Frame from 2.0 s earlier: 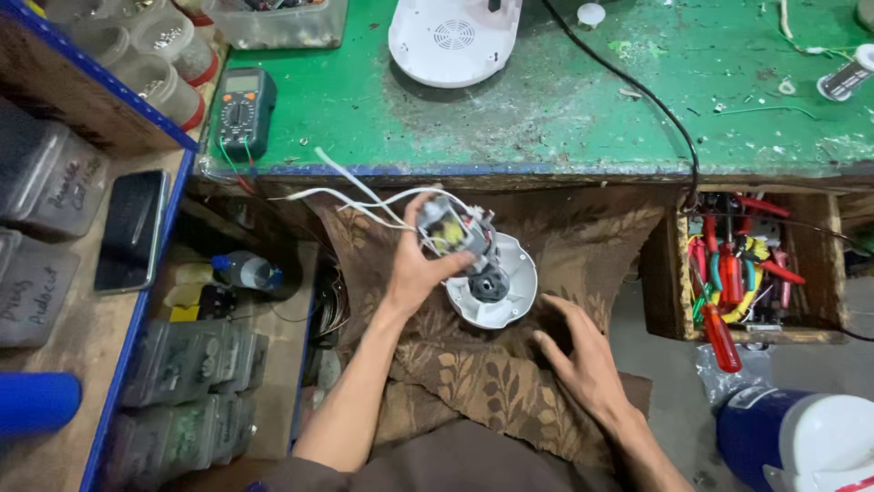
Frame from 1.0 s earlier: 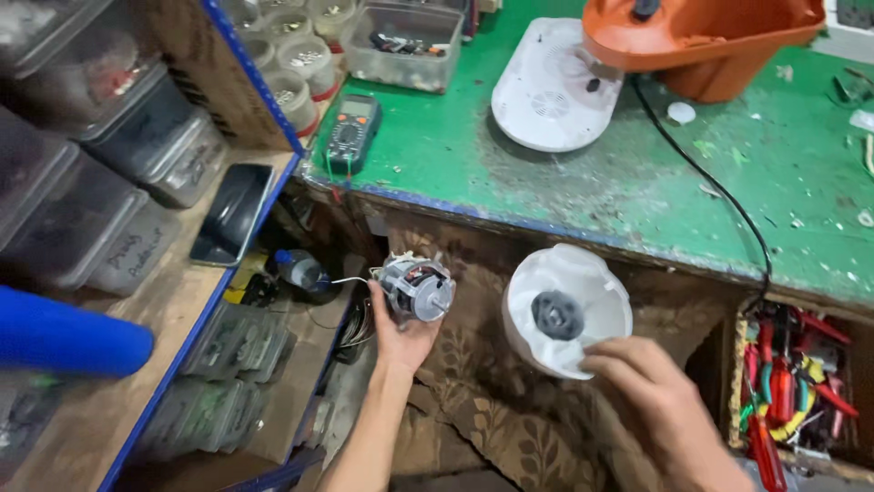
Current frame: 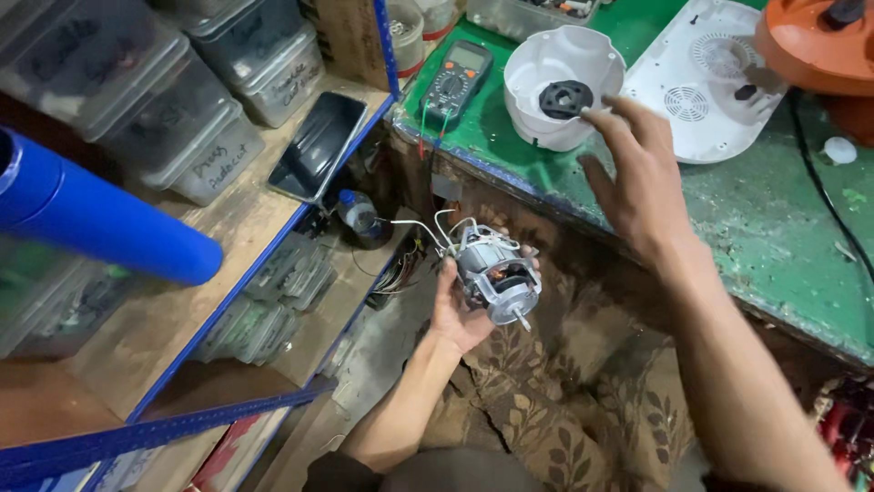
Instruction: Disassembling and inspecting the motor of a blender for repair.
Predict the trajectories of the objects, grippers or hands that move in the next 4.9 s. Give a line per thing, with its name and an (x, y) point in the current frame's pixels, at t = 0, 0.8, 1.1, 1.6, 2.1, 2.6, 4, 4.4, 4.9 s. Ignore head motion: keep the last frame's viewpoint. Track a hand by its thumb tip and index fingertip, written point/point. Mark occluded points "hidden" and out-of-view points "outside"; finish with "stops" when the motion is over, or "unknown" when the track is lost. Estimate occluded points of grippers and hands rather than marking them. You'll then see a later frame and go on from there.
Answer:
grey metal blender motor with white wires: (494, 275) (621, 319) (639, 326) (647, 336) (642, 339) (632, 338) outside outside outside
left hand: (449, 263)/(507, 241) (617, 347)/(638, 244) (631, 359)/(645, 270) (635, 370)/(651, 283) (638, 383)/(645, 291) (620, 376)/(621, 292) (604, 363)/(603, 358) (597, 362)/(595, 360) (575, 366)/(578, 354)
right hand: (583, 161)/(579, 117) (665, 374)/(653, 336) (681, 386)/(699, 344) (697, 400)/(712, 345) (692, 398)/(715, 348) (680, 395)/(702, 347) outside outside unknown

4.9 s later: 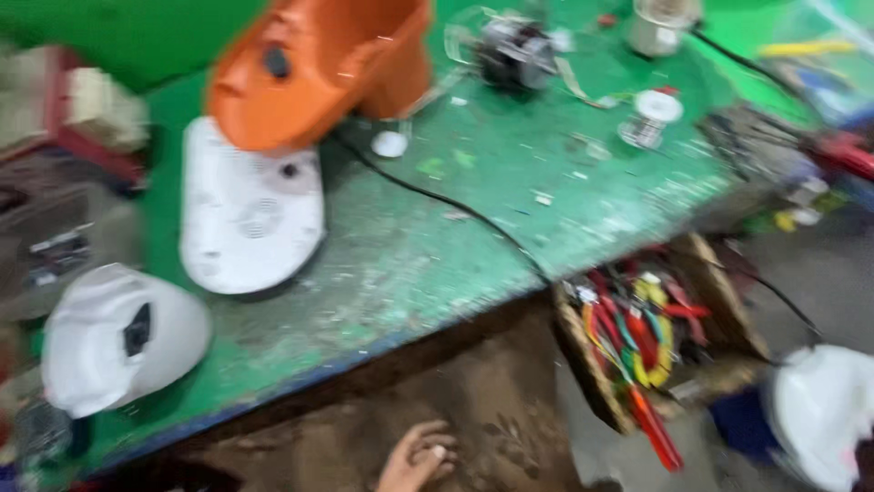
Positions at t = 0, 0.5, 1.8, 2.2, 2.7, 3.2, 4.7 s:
grey metal blender motor with white wires: (515, 55) (515, 55) (524, 57) (508, 116) (461, 258) (450, 376) (409, 462)
left hand: (435, 444)/(436, 420) (443, 434)/(448, 421) (444, 435)/(450, 423) (443, 438)/(446, 423) (430, 454)/(436, 434) outside/(353, 418) outside/(346, 462)

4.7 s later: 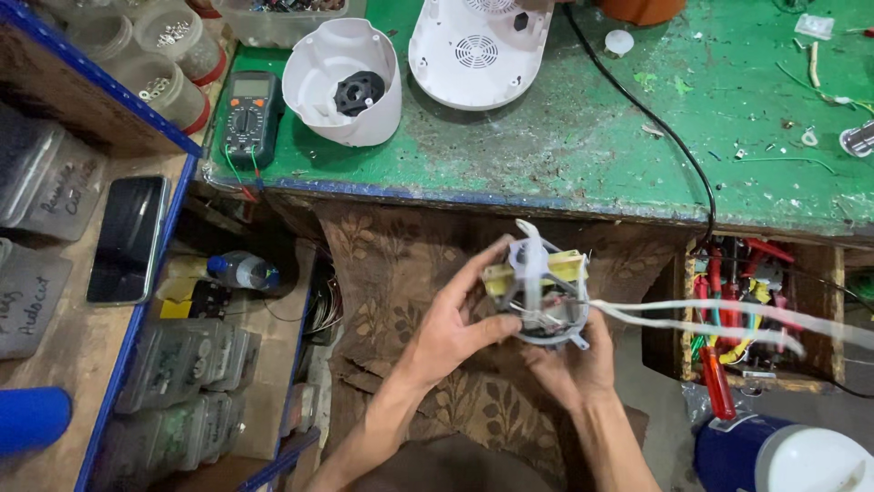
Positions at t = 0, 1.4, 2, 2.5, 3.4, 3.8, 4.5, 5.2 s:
grey metal blender motor with white wires: (541, 291) (471, 264) (461, 225) (477, 176) (480, 195) (479, 200) (480, 212) (484, 222)
left hand: (519, 326)/(512, 257) (496, 314)/(463, 229) (426, 221)/(452, 239) (441, 181)/(473, 185) (456, 198)/(457, 196) (456, 205)/(453, 206) (463, 225)/(455, 209) (470, 236)/(465, 205)
right hand: (581, 298)/(536, 287) (532, 240)/(536, 240) (492, 291)/(501, 281) (507, 244)/(500, 270) (505, 263)/(498, 275) (523, 256)/(495, 283) (516, 266)/(492, 277) (562, 256)/(507, 299)

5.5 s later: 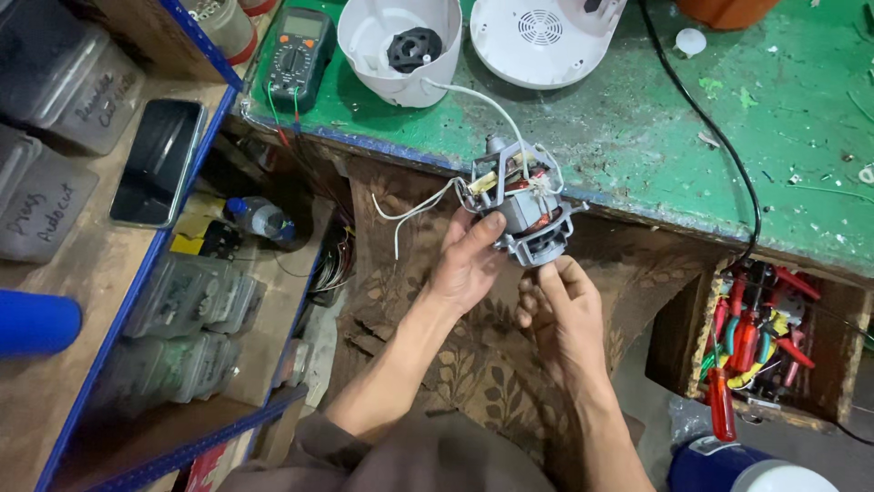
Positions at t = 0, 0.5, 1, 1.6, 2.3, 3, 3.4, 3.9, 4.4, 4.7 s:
grey metal blender motor with white wires: (520, 205) (524, 207) (526, 211) (527, 215) (563, 240) (548, 223) (541, 217) (550, 255) (546, 256) (535, 243)
left hand: (508, 218)/(504, 186) (509, 223)/(506, 191) (515, 226)/(510, 192) (511, 231)/(505, 194) (577, 293)/(554, 184) (576, 267)/(538, 178) (567, 243)/(507, 169) (497, 217)/(499, 204) (538, 244)/(540, 235) (522, 212)/(532, 217)
right hand: (548, 263)/(539, 267) (580, 257)/(542, 278) (575, 261)/(532, 279) (561, 264)/(535, 280) (532, 278)/(519, 280) (572, 266)/(544, 251) (549, 265)/(589, 223) (589, 280)/(562, 262) (583, 274)/(545, 265) (588, 259)/(526, 257)

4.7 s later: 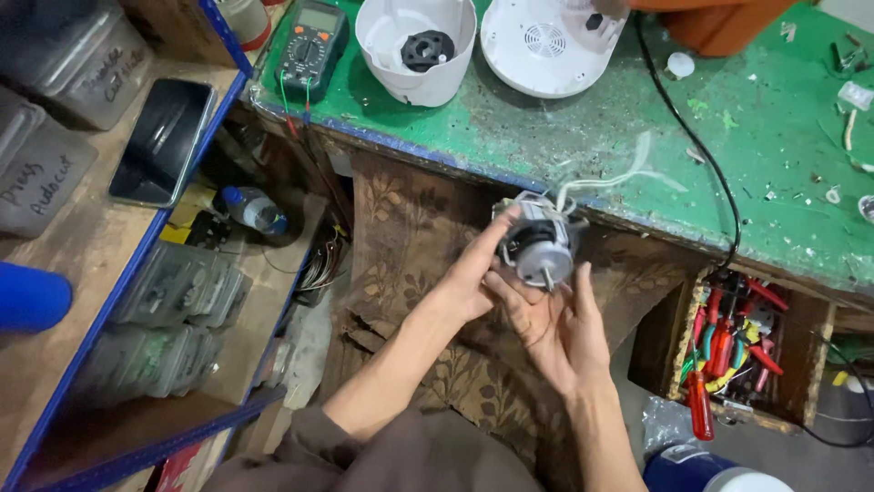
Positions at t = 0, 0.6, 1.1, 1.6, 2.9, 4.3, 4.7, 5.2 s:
grey metal blender motor with white wires: (537, 242) (518, 229) (518, 230) (524, 233) (678, 213) (840, 107) (849, 107) (645, 183)
left hand: (527, 209)/(533, 218) (494, 191)/(533, 232) (489, 203)/(529, 237) (501, 206)/(498, 209) (643, 262)/(622, 191) (628, 192)/(640, 162) (638, 190)/(647, 159) (644, 176)/(646, 156)
right hand: (588, 258)/(528, 254) (597, 256)/(522, 262) (595, 260)/(516, 261) (586, 276)/(539, 275) (652, 259)/(715, 237) (823, 122)/outside (833, 144)/outside (631, 233)/(701, 205)

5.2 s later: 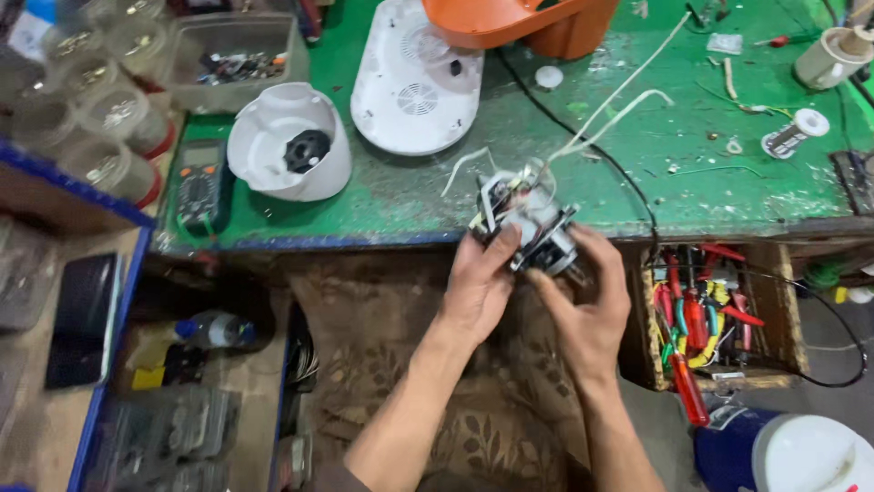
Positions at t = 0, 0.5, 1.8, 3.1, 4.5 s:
grey metal blender motor with white wires: (526, 223) (483, 279) (480, 280) (501, 334) (478, 292)
left hand: (519, 220)/(521, 195) (481, 311)/(459, 254) (484, 318)/(459, 249) (472, 292)/(496, 300) (439, 262)/(482, 268)
right hand: (532, 271)/(582, 228) (497, 332)/(529, 311) (497, 335)/(534, 309) (514, 262)/(523, 267) (486, 347)/(523, 306)

